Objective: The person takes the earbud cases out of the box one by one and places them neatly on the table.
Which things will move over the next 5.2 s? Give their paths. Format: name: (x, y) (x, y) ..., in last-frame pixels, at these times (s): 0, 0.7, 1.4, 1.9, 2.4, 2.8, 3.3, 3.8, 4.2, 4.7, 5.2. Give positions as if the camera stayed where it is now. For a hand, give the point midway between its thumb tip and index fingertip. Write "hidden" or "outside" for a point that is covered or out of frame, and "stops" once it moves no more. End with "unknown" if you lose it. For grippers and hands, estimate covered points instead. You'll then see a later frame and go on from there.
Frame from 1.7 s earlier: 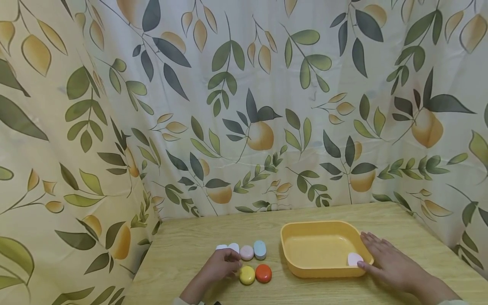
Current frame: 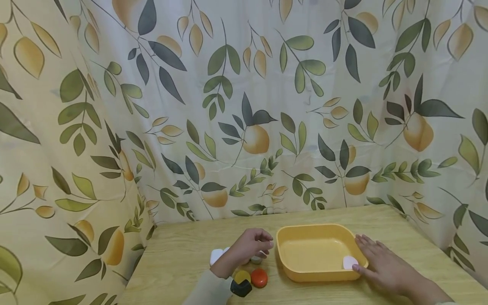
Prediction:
left hand: (281, 242) (297, 238) (310, 240) (314, 241) (322, 245) (330, 250) (336, 250) (339, 257) (343, 259) (347, 260) (348, 257)

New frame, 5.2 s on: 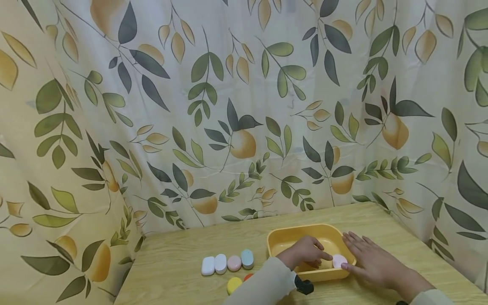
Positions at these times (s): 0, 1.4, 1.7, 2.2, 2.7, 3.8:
pale pink oval earbud case: (339, 262) (344, 260) (343, 261) (340, 258) (335, 258) (325, 252)
left hand: (336, 255) (349, 262) (347, 261) (346, 255) (343, 256) (332, 252)

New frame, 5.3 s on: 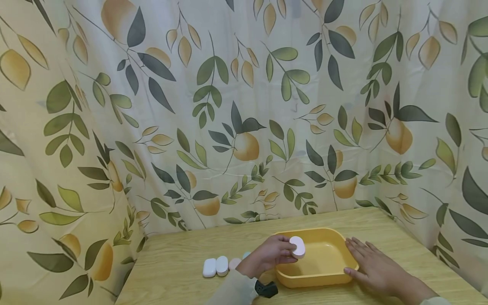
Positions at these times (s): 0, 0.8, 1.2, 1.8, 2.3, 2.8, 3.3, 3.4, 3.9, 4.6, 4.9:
pale pink oval earbud case: (297, 247) (283, 248) (275, 249) (264, 254) (255, 259) (252, 264) (243, 270) (241, 269) (232, 273) (226, 282) (224, 285)
left hand: (305, 244) (291, 245) (282, 246) (271, 250) (264, 256) (260, 261) (252, 266) (250, 266) (241, 269) (235, 278) (232, 280)

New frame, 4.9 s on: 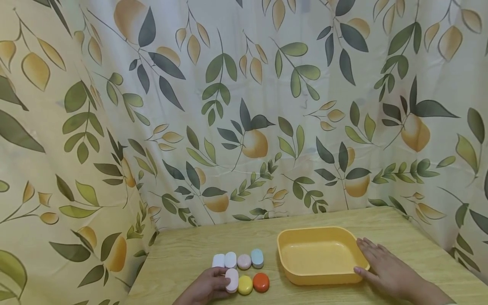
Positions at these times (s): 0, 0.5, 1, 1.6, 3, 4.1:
left hand: (240, 276) (238, 278) (238, 278) (236, 277) (220, 269) unknown

